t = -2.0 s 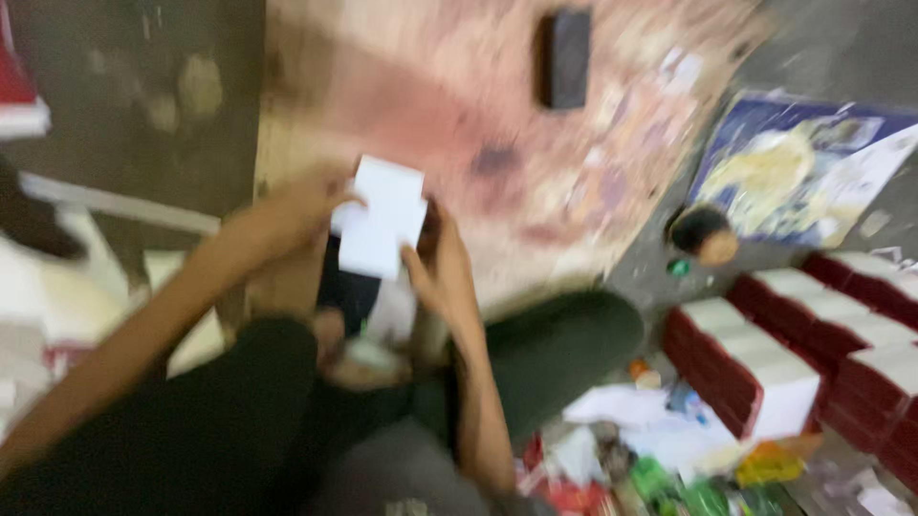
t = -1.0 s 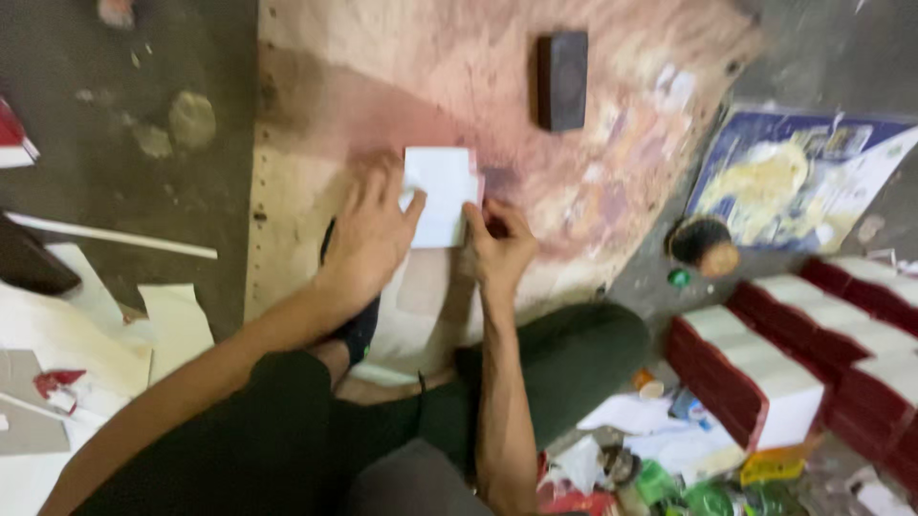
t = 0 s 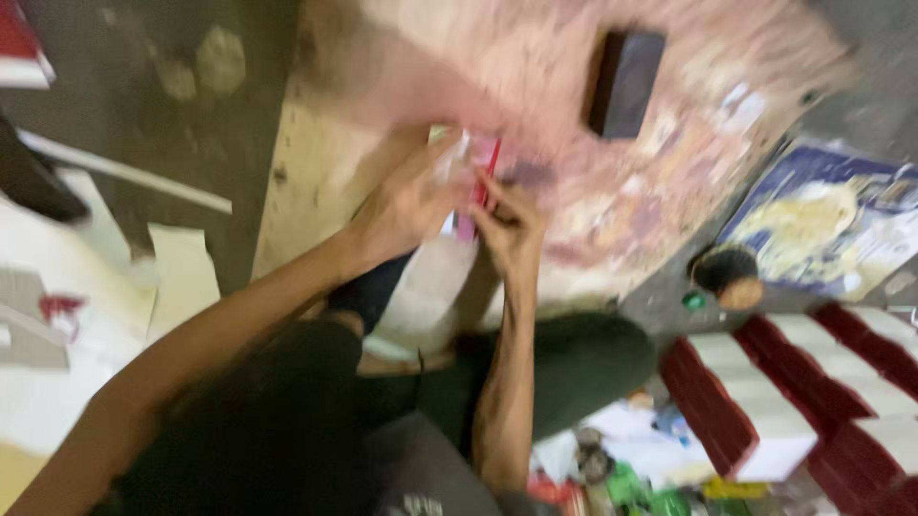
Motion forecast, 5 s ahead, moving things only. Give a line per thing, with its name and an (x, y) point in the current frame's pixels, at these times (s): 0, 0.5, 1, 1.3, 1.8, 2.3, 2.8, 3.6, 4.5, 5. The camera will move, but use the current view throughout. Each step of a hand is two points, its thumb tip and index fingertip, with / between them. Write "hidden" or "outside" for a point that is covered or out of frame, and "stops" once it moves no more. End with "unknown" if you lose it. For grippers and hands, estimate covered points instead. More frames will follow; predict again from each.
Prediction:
dark rectangular block: (627, 83) (627, 83) (627, 83) (627, 83) (627, 83) (627, 83) (627, 83) (627, 83) (515, 164) (527, 164)
left hand: (460, 191)/(469, 174) (452, 254)/(501, 209) (451, 244)/(490, 197) (461, 246)/(503, 201) (453, 243)/(499, 200) (463, 251)/(524, 187) (458, 242)/(473, 161) (463, 246)/(513, 170) (455, 232)/(459, 141) (457, 232)/(437, 124)
right hand: (458, 210)/(477, 174) (487, 214)/(499, 171) (628, 175)/(648, 156) (645, 263)/(659, 243) (582, 187)/(584, 167) (552, 220)/(557, 181) (493, 190)/(514, 173) (545, 179)/(675, 176) (510, 167)/(552, 150) (504, 165)/(544, 141)

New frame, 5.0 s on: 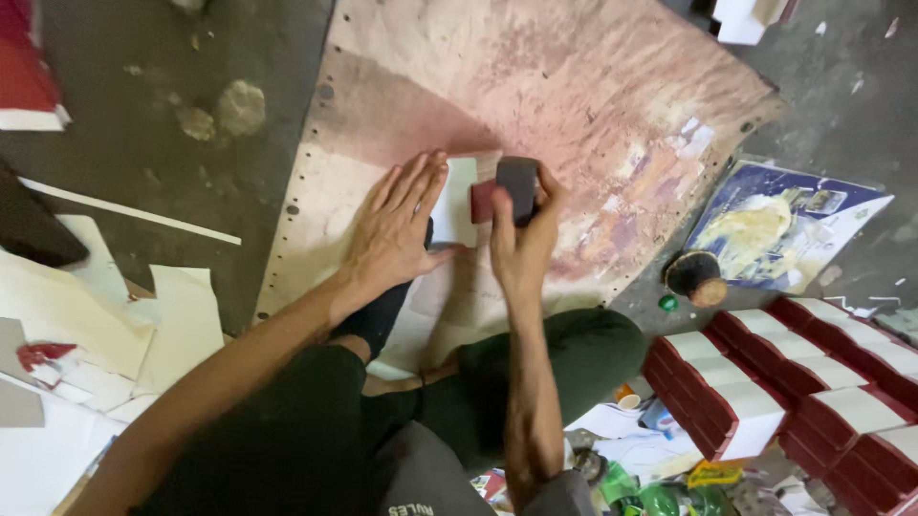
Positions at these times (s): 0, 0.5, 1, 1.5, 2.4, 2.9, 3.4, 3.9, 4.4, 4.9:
dark rectangular block: (516, 189) (585, 127) stops
stack of red-and-white box blanks: (462, 198) (459, 200) (425, 213) (486, 209) (474, 205) (422, 248) (412, 238) (479, 203) (420, 235) (410, 239)
left hand: (457, 254)/(439, 158) (451, 214)/(457, 183) (424, 245)/(421, 218) (457, 220)/(466, 198) (441, 199)/(436, 176) (377, 282)/(409, 244) (382, 257)/(407, 237) (441, 236)/(465, 206) (369, 269)/(403, 236) (367, 269)/(407, 241)
right hand: (497, 192)/(530, 169) (542, 183)/(566, 164) (442, 255)/(456, 210) (478, 220)/(544, 201) (506, 234)/(512, 225) (421, 300)/(472, 228) (433, 287)/(462, 211) (500, 231)/(507, 230) (435, 274)/(492, 214) (427, 291)/(457, 213)

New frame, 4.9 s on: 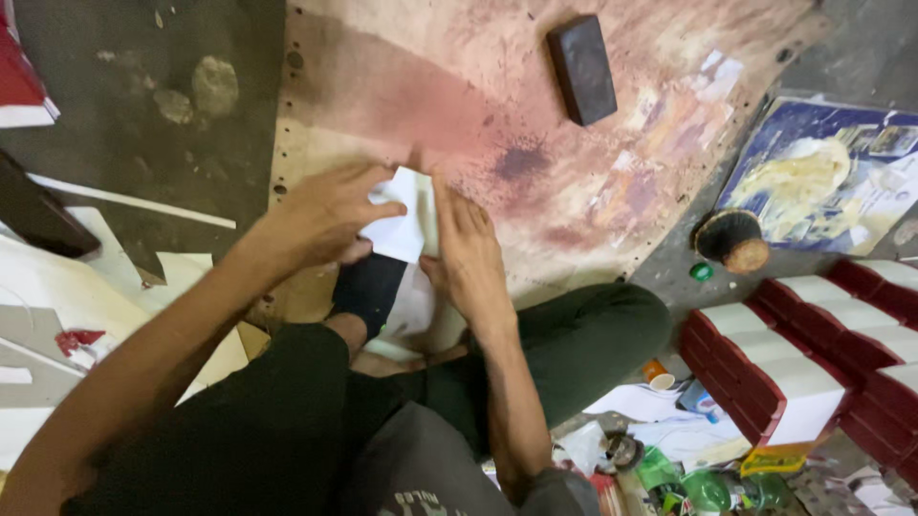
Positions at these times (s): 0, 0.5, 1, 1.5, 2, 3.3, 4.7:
stack of red-and-white box blanks: (403, 214) (469, 174) (470, 185) (407, 213) (410, 208) (456, 170) (457, 166)
left hand: (361, 248)/(399, 215) (431, 212)/(455, 176) (441, 200)/(427, 132) (384, 214)/(366, 170) (350, 233)/(385, 207) (429, 229)/(438, 175) (467, 194)/(460, 161)
right hand: (427, 268)/(448, 182) (500, 197)/(511, 196) (505, 236)/(519, 227) (510, 263)/(534, 244) (423, 255)/(448, 181) (482, 207)/(494, 192) (490, 221)/(490, 167)

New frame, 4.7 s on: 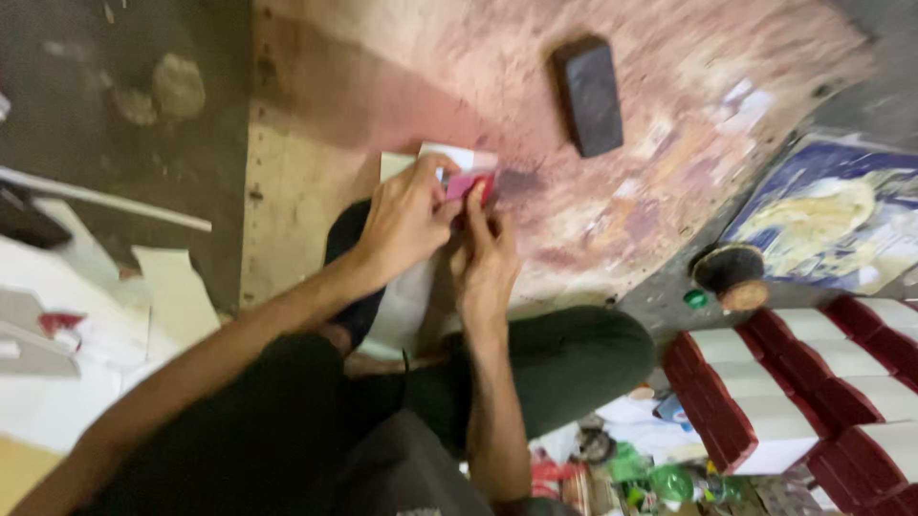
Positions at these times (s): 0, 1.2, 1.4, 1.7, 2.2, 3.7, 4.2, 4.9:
dark rectangular block: (590, 96) (590, 96) (590, 96) (590, 96) (590, 96) (523, 201) (516, 171) (501, 140)
stack of red-and-white box blanks: (448, 178) (453, 180) (454, 184) (452, 184) (421, 171) (446, 176) (440, 175) (425, 180)
left hand: (457, 206)/(451, 172) (472, 194)/(453, 145) (473, 193)/(454, 145) (478, 193)/(456, 144) (414, 242)/(459, 202) (431, 258)/(447, 202) (428, 256)/(446, 192) (434, 232)/(424, 171)
right hand: (479, 236)/(482, 185) (580, 198)/(580, 199) (781, 361)/(751, 335) (600, 193)/(562, 198) (454, 211)/(471, 210) (521, 186)/(551, 168) (492, 175)/(522, 159) (505, 160)/(524, 124)

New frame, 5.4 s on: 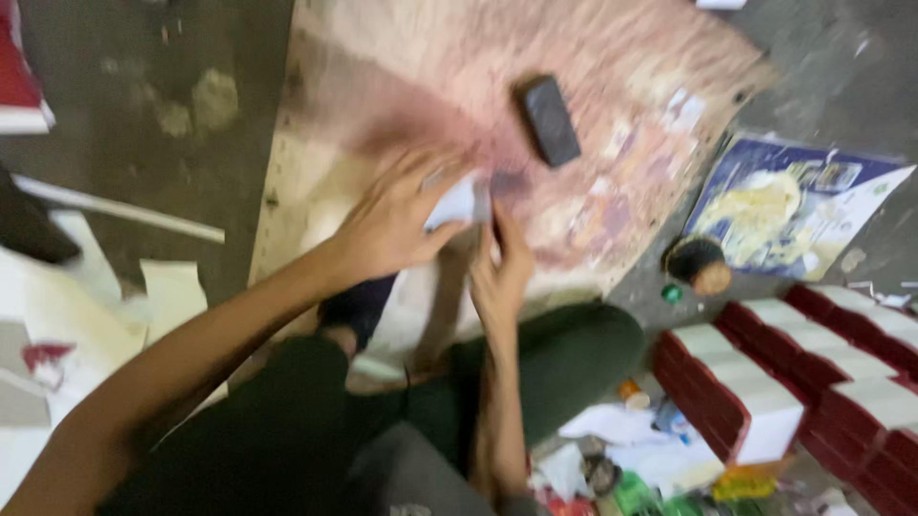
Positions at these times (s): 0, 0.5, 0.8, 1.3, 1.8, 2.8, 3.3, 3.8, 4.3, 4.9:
stack of red-and-white box blanks: (456, 202) (409, 230) (392, 240) (399, 237) (452, 196) (424, 187) (440, 190) (444, 192) (444, 188) (449, 194)
left hand: (461, 226)/(474, 180) (362, 236)/(378, 213) (354, 249)/(377, 226) (349, 258)/(384, 231) (413, 237)/(428, 196) (417, 211)/(403, 198) (451, 202)/(438, 186) (455, 198)/(439, 180) (455, 197)/(439, 177) (420, 204)/(423, 157)
right hand: (485, 219)/(494, 193) (434, 255)/(474, 193) (426, 277)/(436, 197) (431, 264)/(463, 215) (482, 213)/(491, 212) (430, 226)/(439, 188) (458, 230)/(456, 184) (576, 211)/(593, 186) (559, 169)/(543, 152) (455, 212)/(468, 210)

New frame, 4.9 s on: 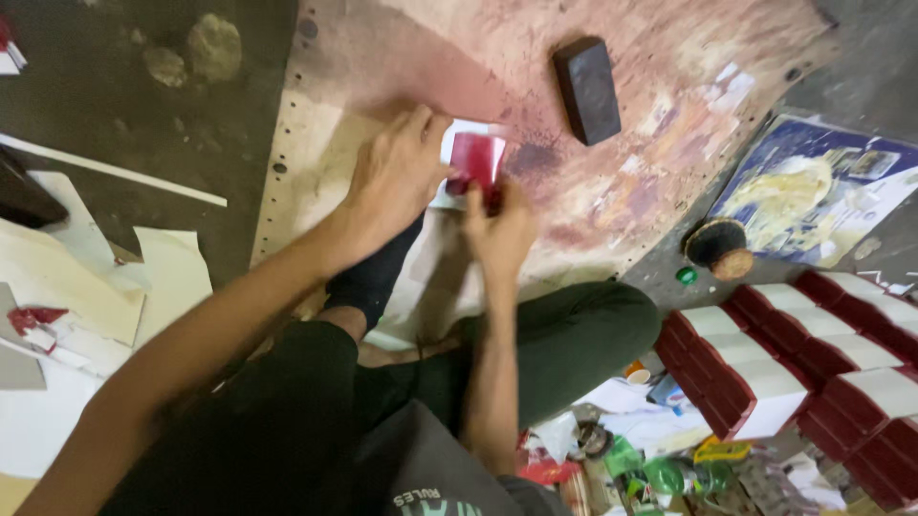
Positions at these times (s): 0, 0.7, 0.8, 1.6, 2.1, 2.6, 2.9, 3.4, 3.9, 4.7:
dark rectangular block: (588, 90) (588, 90) (588, 90) (511, 154) (492, 151) (517, 156) (528, 120) (599, 96) stops
stack of red-and-white box blanks: (468, 163) (447, 158) (455, 158) (447, 158) (444, 154) (455, 159) (454, 157) (529, 119) outside outside
left hand: (436, 174)/(442, 121) (431, 252)/(474, 181) (434, 253)/(472, 179) (442, 237)/(457, 182) (440, 231)/(448, 177) (428, 221)/(436, 174) (460, 209)/(439, 136) (492, 126)/(493, 80) outside outside
right hand: (473, 184)/(487, 181) (542, 108)/(560, 101) (595, 148)/(616, 136) (506, 145)/(549, 130) (496, 153)/(540, 134) (500, 158)/(543, 129) (510, 148)/(537, 110) (585, 127)/(610, 99) outside outside

